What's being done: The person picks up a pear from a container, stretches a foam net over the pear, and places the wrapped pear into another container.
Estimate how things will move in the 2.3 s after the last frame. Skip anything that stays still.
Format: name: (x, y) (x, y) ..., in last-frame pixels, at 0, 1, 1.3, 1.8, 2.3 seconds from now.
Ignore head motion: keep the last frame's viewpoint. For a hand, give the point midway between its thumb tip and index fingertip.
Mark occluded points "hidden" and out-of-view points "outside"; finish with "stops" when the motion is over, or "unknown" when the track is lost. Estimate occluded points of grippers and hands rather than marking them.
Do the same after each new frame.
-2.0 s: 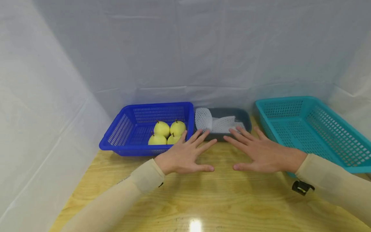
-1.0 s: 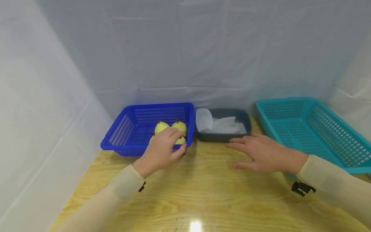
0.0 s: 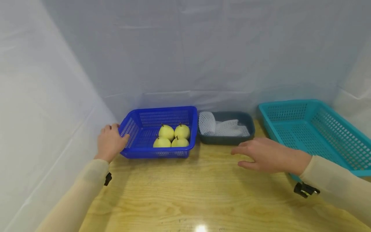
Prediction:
left hand: (121, 130) (116, 138) stops
right hand: (228, 158) (224, 159) (218, 157) (195, 145) (175, 134)

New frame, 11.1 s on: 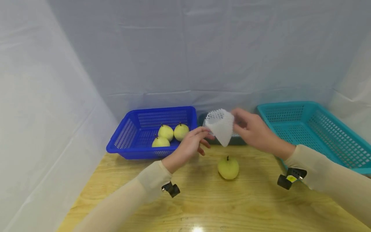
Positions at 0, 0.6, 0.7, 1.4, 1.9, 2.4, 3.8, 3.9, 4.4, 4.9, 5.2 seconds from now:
white foam net: hidden (226, 147) (226, 149) (228, 152) (228, 156) (229, 156) (223, 158) (223, 159) (228, 158) stops

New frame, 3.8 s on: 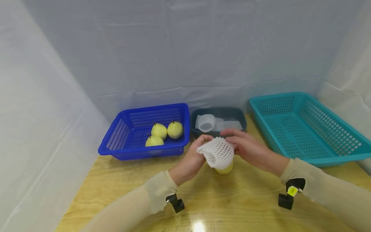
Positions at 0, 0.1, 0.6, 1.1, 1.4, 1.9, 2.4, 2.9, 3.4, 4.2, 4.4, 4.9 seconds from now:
yellow pear: (224, 168) (224, 168) (224, 168) (224, 168) (224, 168) (224, 168) (224, 164) (223, 163) (224, 163) (224, 158) (224, 155) (221, 152)
white foam net: (217, 153) (217, 155) (223, 153) (222, 155) (223, 156) (224, 160) (223, 161) (222, 159) (223, 161) (223, 156) (222, 153) (221, 151)
left hand: (209, 143) (209, 144) (207, 145) (210, 151) (210, 155) (209, 158) (204, 165) (214, 161) (217, 161) (212, 154) (213, 153) (219, 152)
right hand: (217, 136) (218, 136) (220, 139) (221, 143) (223, 145) (225, 151) (225, 152) (223, 153) (221, 158) (219, 155) stops

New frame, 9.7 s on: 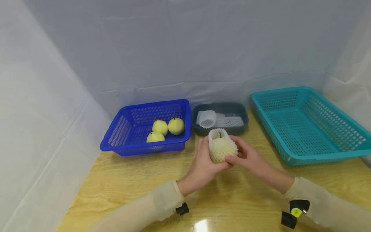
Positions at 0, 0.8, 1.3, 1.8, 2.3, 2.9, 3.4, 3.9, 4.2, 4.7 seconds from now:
yellow pear: (223, 150) (223, 152) (220, 152) (223, 154) (227, 154) (231, 154) (235, 151) (246, 139) (262, 118) (280, 98)
white foam net: (223, 147) (222, 149) (220, 149) (222, 152) (227, 153) (231, 153) (235, 150) (246, 137) (259, 117) (277, 96)
left hand: (218, 147) (216, 149) (218, 149) (218, 152) (220, 155) (225, 154) (227, 153) (234, 150) (253, 148) (277, 148)
right hand: (220, 145) (223, 145) (221, 145) (221, 149) (221, 151) (223, 151) (227, 148) (236, 136) (250, 116) (268, 98)

